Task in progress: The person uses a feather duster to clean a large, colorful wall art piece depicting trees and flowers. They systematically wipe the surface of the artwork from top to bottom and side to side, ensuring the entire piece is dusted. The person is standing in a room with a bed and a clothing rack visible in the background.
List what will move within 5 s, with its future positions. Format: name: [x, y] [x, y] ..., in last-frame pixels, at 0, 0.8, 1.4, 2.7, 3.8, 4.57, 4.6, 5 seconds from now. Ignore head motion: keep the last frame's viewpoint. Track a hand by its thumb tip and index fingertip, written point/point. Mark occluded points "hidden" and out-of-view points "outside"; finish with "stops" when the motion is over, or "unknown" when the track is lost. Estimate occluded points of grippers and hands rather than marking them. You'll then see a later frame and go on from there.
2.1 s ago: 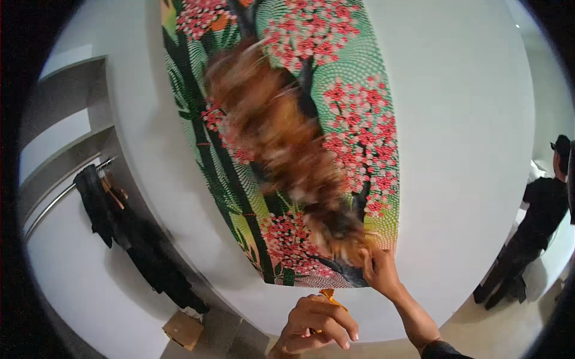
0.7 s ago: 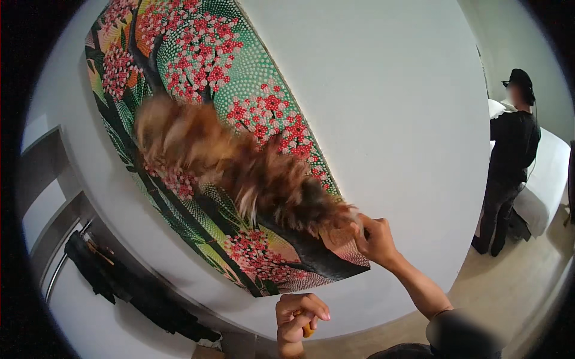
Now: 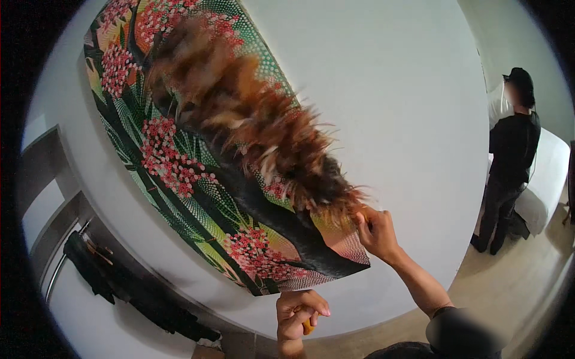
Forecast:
brown feather duster: [262, 127] [251, 254] [259, 247] [279, 263] [241, 185] [220, 122] [205, 142] [189, 84]
yellow cloth: [308, 325] [318, 333] [319, 340] [321, 339] [318, 337] [317, 327] [317, 326] [316, 321]
left hand: [309, 308]/[322, 310] [318, 312]/[329, 315] [317, 320]/[325, 320] [316, 318]/[326, 319] [310, 313]/[318, 314] [312, 309]/[317, 312] stops
right hand: [353, 217]/[355, 219] [348, 263]/[349, 262] [351, 269]/[350, 269] [364, 256]/[365, 256] [359, 215]/[360, 220] [328, 183]/[337, 210] [324, 187]/[337, 213] [283, 151]/[299, 180]

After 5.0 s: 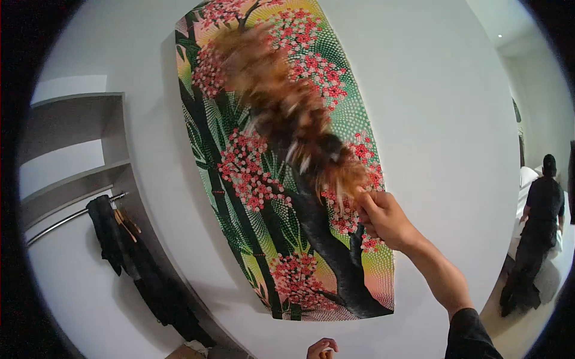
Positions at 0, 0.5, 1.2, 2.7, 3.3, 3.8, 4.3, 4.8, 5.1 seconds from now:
brown feather duster: [289, 115] [245, 122] [279, 188] [321, 269] [312, 238] [281, 261] [299, 251] [328, 253] [332, 248]
yellow cloth: [326, 355] outside outside outside [343, 358] hidden hidden hidden hidden
left hand: [325, 342]/[330, 348] [318, 350]/[321, 351] [319, 351]/[323, 353] [334, 346]/[342, 348] [341, 336]/[344, 329] [347, 339]/[349, 328] [357, 333]/[356, 331] [362, 331]/[361, 332] [367, 328]/[364, 330]
right hand: [356, 194]/[362, 221] [312, 184]/[320, 204] [358, 272]/[354, 273] [403, 310]/[399, 309] [363, 327]/[356, 330] [364, 341]/[363, 337] [409, 282]/[415, 265] stops

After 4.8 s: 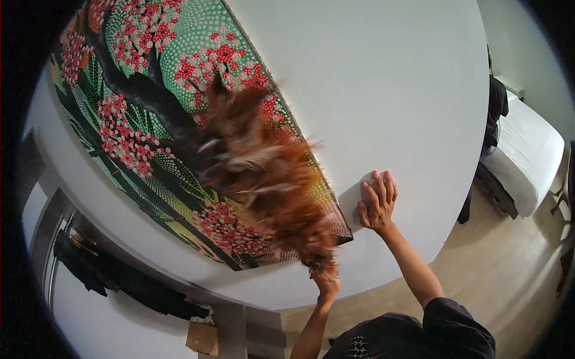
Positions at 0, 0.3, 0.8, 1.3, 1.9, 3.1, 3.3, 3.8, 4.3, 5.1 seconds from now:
brown feather duster: [270, 180] [271, 173] [270, 158] [225, 156] [226, 131] [169, 161] [172, 165] [152, 138] [139, 83] [193, 115]
yellow cloth: hidden hidden hidden hidden hidden [290, 267] [272, 273] [236, 283] [218, 288] [217, 294]
left hand: [331, 260]/[331, 260] [335, 257]/[332, 259] [325, 255]/[326, 261] [311, 244]/[317, 256] [305, 238]/[308, 247] [287, 226]/[291, 225] [287, 235]/[275, 212] [231, 244]/[235, 240] [211, 255]/[218, 255] [211, 265]/[218, 266]
right hand: [364, 201]/[367, 182] [365, 200]/[367, 181] [362, 202]/[363, 182] [363, 201]/[365, 182] [364, 200]/[366, 181] [296, 244]/[300, 232] [283, 243]/[285, 236] [239, 227]/[247, 228] [194, 194]/[203, 208] [247, 233]/[255, 239]

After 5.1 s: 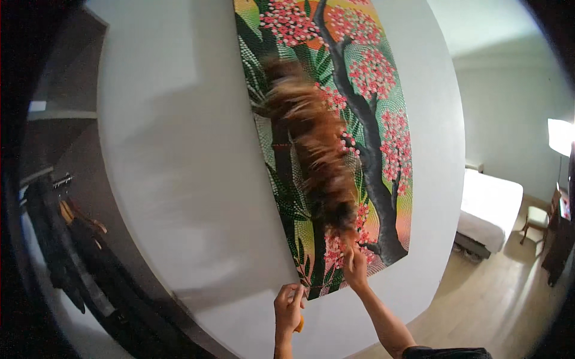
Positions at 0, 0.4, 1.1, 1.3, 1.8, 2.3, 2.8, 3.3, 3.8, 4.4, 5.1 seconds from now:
brown feather duster: [316, 148] [363, 190] [290, 181] [370, 175] [298, 198] [331, 176] [372, 165] [326, 216] [351, 170] [334, 119] [334, 86]
yellow cloth: [299, 322] [296, 332] [304, 339] [308, 339] [314, 340] [349, 325] [381, 311] [391, 319] [390, 321] [384, 323] [377, 325]
left hand: [300, 287]/[300, 291] [294, 298]/[297, 303] [307, 303]/[310, 309] [310, 305]/[312, 311] [319, 308]/[321, 315] [354, 293]/[355, 300] [386, 281]/[386, 288] [393, 289]/[393, 294] [391, 292]/[391, 295] [387, 291]/[387, 295] [376, 295]/[377, 299]
right hand: [345, 249]/[342, 259] [342, 283]/[339, 290] [345, 265]/[341, 273] [350, 263]/[344, 272] [352, 276]/[349, 282] [372, 262]/[368, 264] [392, 249]/[386, 244] [392, 248]/[387, 250] [389, 250]/[384, 251] [373, 210]/[366, 213] [374, 166]/[372, 186]

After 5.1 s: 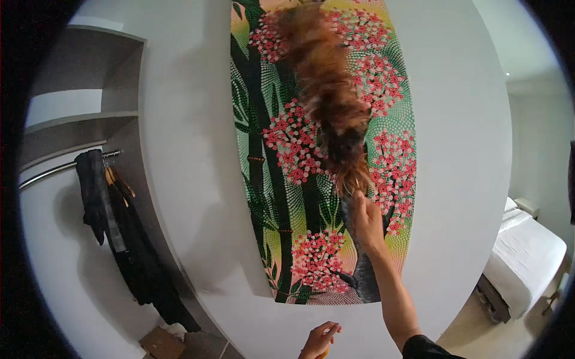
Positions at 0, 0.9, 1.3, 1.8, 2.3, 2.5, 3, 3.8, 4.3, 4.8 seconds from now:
brown feather duster: [331, 99] [326, 85] [335, 44] [348, 28] [298, 48] [270, 97] [327, 212] [310, 274] [376, 235] [304, 294]
yellow cloth: [323, 354] hidden hidden hidden hidden hidden hidden outside stops
left hand: [337, 326]/[340, 330] [357, 321]/[359, 327] [347, 319]/[349, 320] [350, 315]/[352, 321] [345, 321]/[349, 324] [344, 324]/[347, 327] [340, 339]/[343, 344] outside stops
right hand: [365, 193]/[361, 215] [370, 173]/[369, 196] [344, 125]/[340, 150] [350, 101]/[353, 125] [331, 121]/[333, 146] [338, 171]/[340, 191] [371, 294]/[370, 286] [380, 319]/[379, 320] [393, 314]/[393, 314] [380, 320]/[379, 320]

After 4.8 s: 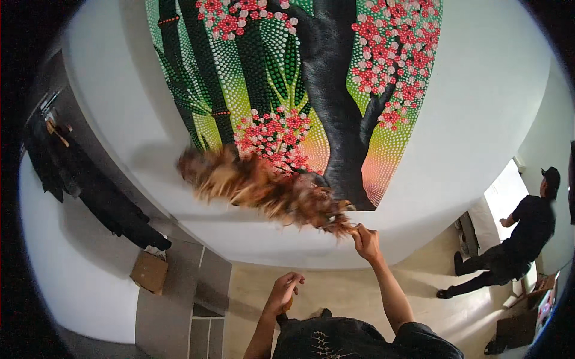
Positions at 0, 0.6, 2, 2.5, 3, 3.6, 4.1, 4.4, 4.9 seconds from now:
brown feather duster: [268, 191] [278, 128] [324, 104] [304, 80] [292, 80] [379, 84] [417, 129] [327, 107] [332, 40]
yellow cloth: [287, 304] [299, 292] [342, 256] [351, 240] [351, 235] [356, 256] [358, 270] [344, 270] [358, 233]
left hand: [298, 276]/[302, 280] [304, 262]/[308, 262] [348, 220]/[348, 227] [352, 198]/[351, 209] [355, 194]/[352, 206] [361, 211]/[363, 212] [377, 239]/[374, 237] [355, 234]/[351, 238] [371, 184]/[366, 191]
right hand: [355, 231]/[354, 230] [336, 239]/[333, 240] [409, 173]/[423, 159] [407, 173]/[422, 159] [407, 173]/[421, 159] [402, 174]/[417, 159] [400, 169]/[414, 156] [406, 184]/[419, 167] [353, 248]/[341, 248]

